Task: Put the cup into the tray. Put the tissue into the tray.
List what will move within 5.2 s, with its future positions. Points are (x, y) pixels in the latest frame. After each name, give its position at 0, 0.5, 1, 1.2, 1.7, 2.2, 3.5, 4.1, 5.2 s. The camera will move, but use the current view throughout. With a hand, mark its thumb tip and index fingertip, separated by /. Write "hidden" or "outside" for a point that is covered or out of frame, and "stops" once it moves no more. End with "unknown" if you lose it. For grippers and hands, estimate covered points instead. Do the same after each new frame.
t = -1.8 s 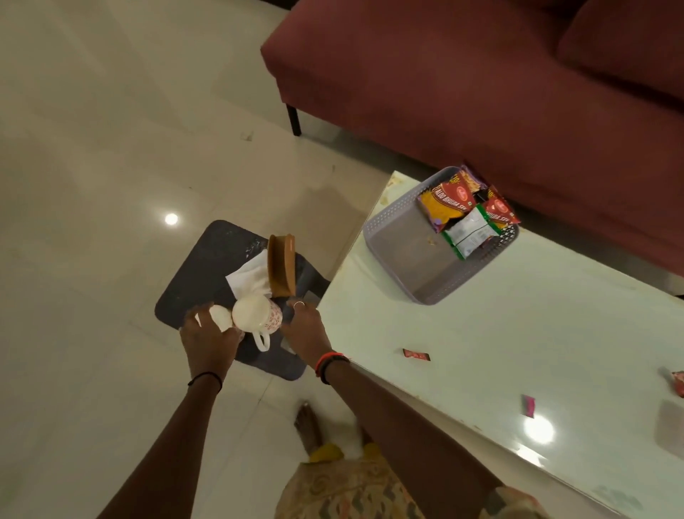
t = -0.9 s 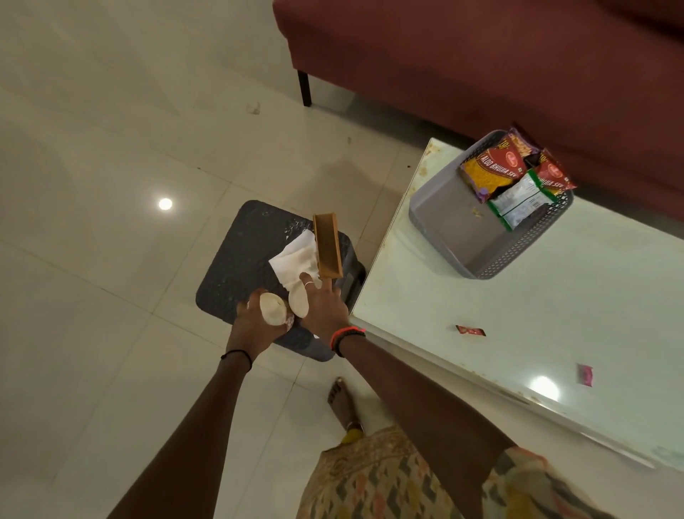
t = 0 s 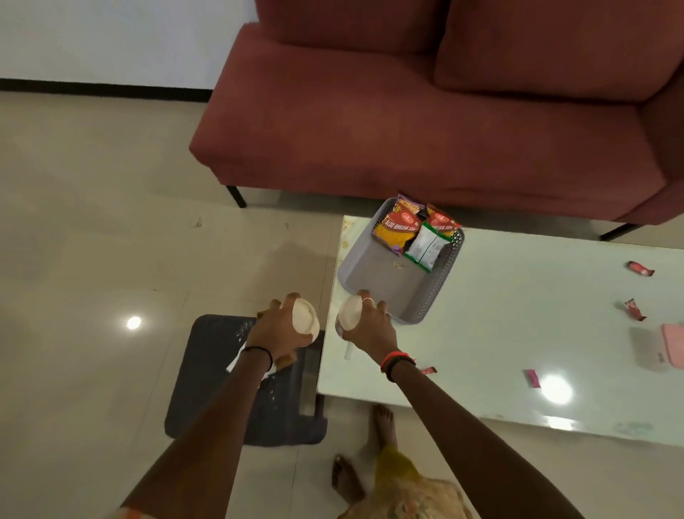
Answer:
cream floral mug: (305, 319) (369, 255) (386, 253) (387, 251) (388, 247) stops
cream floral mug: (351, 316) (412, 259) (414, 261) (413, 260) (413, 255) (414, 254) (418, 258) stops
wooden napkin holder: (284, 361) (284, 361) (284, 361) (284, 361) (284, 361) (284, 361) (275, 330) (330, 294) (386, 283)
left hand: (316, 334)/(302, 294) (385, 261)/(368, 232) (401, 257)/(387, 231) (402, 254)/(389, 230) (403, 249)/(388, 224) (397, 246)/(376, 223) (284, 341)/(265, 336) (321, 302)/(319, 286) (374, 279)/(385, 265)
right hand: (344, 327)/(365, 291) (402, 270)/(424, 243) (405, 265)/(426, 246) (405, 263)/(426, 247) (406, 262)/(427, 242) (408, 256)/(428, 232) (279, 311)/(261, 310) (342, 294)/(339, 278) (395, 286)/(401, 276)

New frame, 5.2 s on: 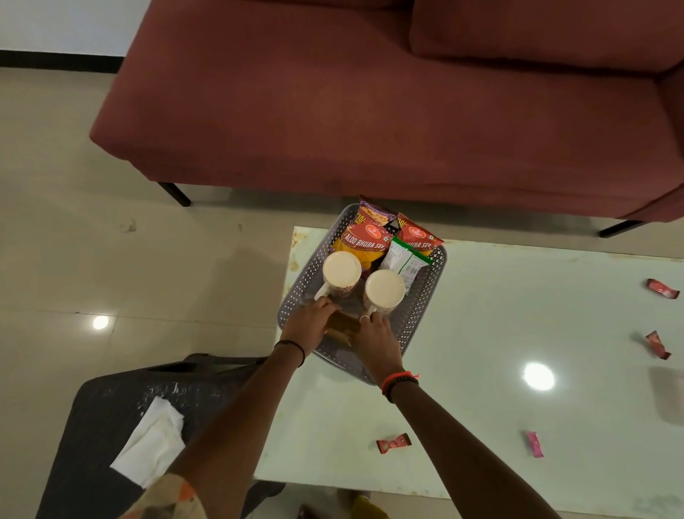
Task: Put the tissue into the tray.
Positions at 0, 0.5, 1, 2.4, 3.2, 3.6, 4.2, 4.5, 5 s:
white tissue: (151, 442) (151, 442) (151, 442) (157, 440) (315, 349) (355, 314) (343, 327) (342, 325) (349, 325)
left hand: (324, 326)/(339, 303) (313, 321)/(322, 296) (180, 406)/(174, 391) (130, 449)/(131, 446) (291, 355)/(288, 344) (334, 311)/(334, 299) (320, 326)/(329, 314) (317, 319)/(326, 313) (309, 321)/(319, 304)
right hand: (352, 335)/(361, 319) (357, 335)/(365, 324) (258, 365)/(270, 352) (169, 417)/(180, 431) (316, 358)/(332, 333) (361, 329)/(373, 315) (366, 333)/(364, 326) (364, 326)/(363, 324) (374, 321)/(374, 325)

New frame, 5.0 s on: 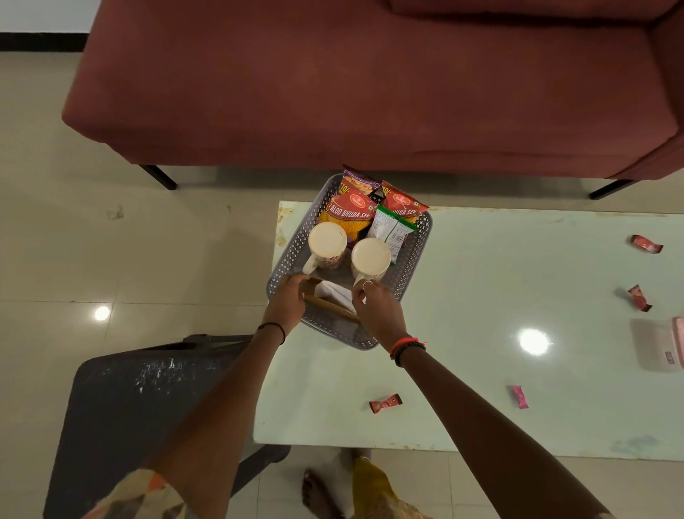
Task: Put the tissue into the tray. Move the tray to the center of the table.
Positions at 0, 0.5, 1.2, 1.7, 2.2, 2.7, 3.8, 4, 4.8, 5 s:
cream floral mug: (327, 244) (327, 244) (328, 244) (326, 243) (326, 264) (359, 310) (587, 307) (578, 289) (531, 266) (530, 266)
cream floral mug: (370, 260) (370, 260) (371, 261) (369, 262) (365, 294) (391, 361) (588, 368) (580, 344) (534, 312) (532, 312)
wooden napkin holder: (327, 302) (327, 302) (324, 301) (322, 300) (308, 325) (317, 374) (509, 348) (507, 327) (475, 298) (473, 299)
white tissue: (337, 294) (344, 300) (346, 302) (343, 301) (329, 331) (336, 391) (527, 366) (524, 341) (489, 310) (489, 311)
gray perforated tray: (349, 261) (349, 261) (351, 262) (349, 262) (347, 291) (376, 353) (586, 357) (578, 334) (532, 299) (531, 299)
left hand: (296, 292)/(305, 276) (295, 306)/(298, 323) (300, 303)/(306, 309) (296, 304)/(305, 308) (270, 319)/(284, 330) (273, 352)/(284, 372) (482, 297)/(491, 320) (482, 280)/(491, 300) (453, 258)/(458, 276) (451, 260)/(455, 277)
right hand: (359, 288)/(361, 293) (395, 208)/(392, 218) (369, 174)/(382, 193) (372, 165)/(390, 187) (393, 194)/(403, 226) (466, 254)/(469, 292) outside outside (636, 273)/(636, 294) (635, 272)/(635, 292)

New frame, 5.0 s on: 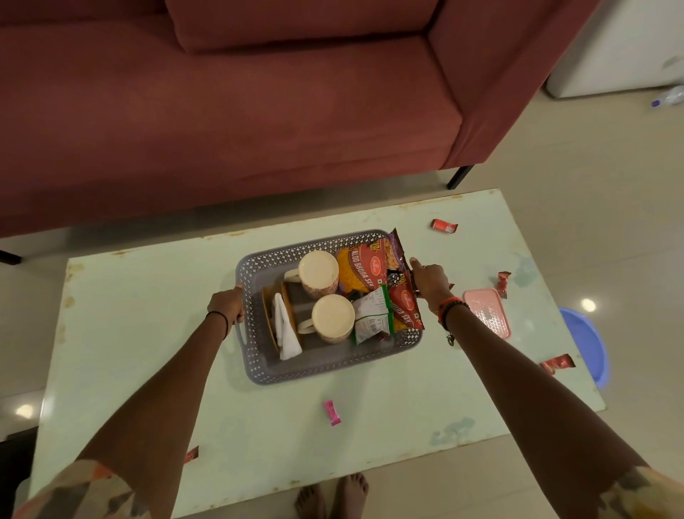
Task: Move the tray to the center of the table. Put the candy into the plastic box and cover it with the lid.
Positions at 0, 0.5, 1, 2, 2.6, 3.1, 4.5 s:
pink plastic lid: (487, 312) (487, 312) (487, 312) (487, 312) (489, 314) (487, 312) (481, 377)
left hand: (240, 284)/(244, 301) (223, 302)/(225, 313) (308, 354)/(307, 347) (493, 330)/(463, 301) (501, 335)/(469, 290) (502, 335)/(466, 291) (453, 370)/(431, 341)
right hand: (412, 258)/(412, 277) (435, 283)/(432, 295) (477, 355)/(468, 357) (527, 321)/(526, 311) (492, 305)/(494, 290) (496, 300)/(496, 286) (497, 394)/(502, 394)

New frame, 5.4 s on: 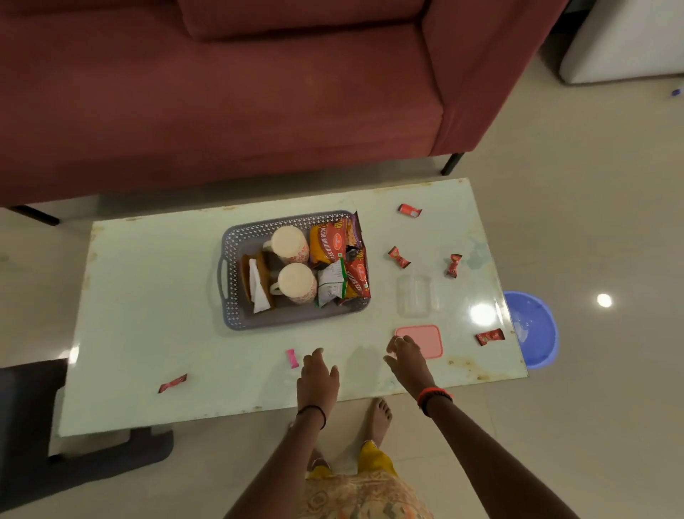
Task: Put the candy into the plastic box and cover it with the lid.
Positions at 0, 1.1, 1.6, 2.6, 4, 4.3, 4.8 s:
red wrapped candy: (172, 383) (172, 383) (178, 376) (199, 365) (431, 293) (426, 291) (420, 287)
pink wrapped candy: (292, 357) hidden (292, 357) hidden hidden (427, 302) (427, 302)
red wrapped candy: (489, 336) (489, 336) (489, 336) (489, 336) (489, 336) (484, 338) (465, 299)
left hand: (332, 366)/(321, 349) (156, 397)/(158, 382) (169, 376)/(170, 372) (195, 369)/(199, 371) (443, 290)/(440, 286) (434, 278)/(430, 275) (398, 252)/(406, 244)
right hand: (386, 355)/(388, 350) (279, 364)/(275, 360) (294, 360)/(291, 359) (316, 372)/(319, 376) (512, 339)/(496, 323) (497, 340)/(490, 333) (463, 300)/(467, 296)

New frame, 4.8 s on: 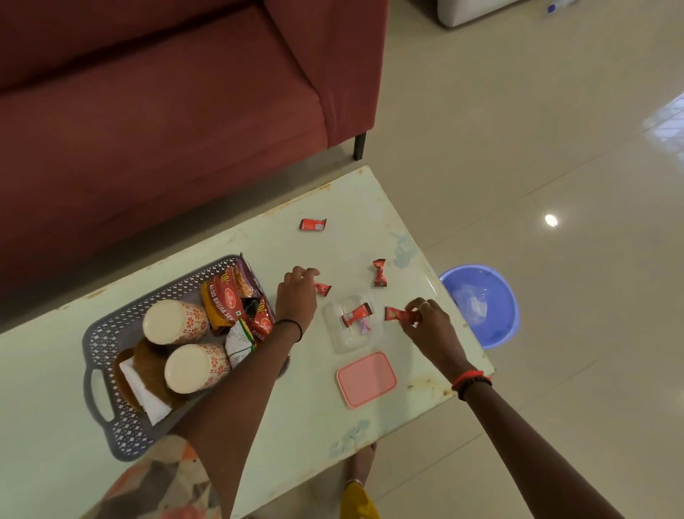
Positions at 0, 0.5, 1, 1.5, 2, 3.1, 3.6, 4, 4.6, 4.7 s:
red wrapped candy: (400, 315) (359, 313) (357, 312) (357, 312) hidden hidden hidden hidden hidden hidden
red wrapped candy: (321, 288) (322, 294) (339, 295) (359, 331) stops
red wrapped candy: (379, 272) (379, 272) (379, 272) (375, 264) (350, 303) hidden hidden hidden hidden hidden
red wrapped candy: (312, 225) (312, 225) (312, 225) (312, 225) (312, 225) (315, 224) (327, 267) (348, 307) stops
left hand: (310, 285)/(317, 271) (308, 286)/(314, 280) (337, 299)/(334, 292) (334, 302)/(327, 295) (309, 261)/(305, 255) (315, 227)/(309, 215) (335, 270)/(330, 261) (356, 316)/(352, 299) (338, 319)/(346, 302) (343, 319)/(348, 303)
right hand: (398, 318)/(401, 310) (366, 303)/(368, 293) (394, 270)/(397, 269) (381, 270)/(376, 268) (350, 310)/(347, 301) (358, 296)/(349, 291) (371, 302)/(364, 299) (391, 327)/(382, 322) (373, 395)/(369, 365) (374, 407)/(369, 372)

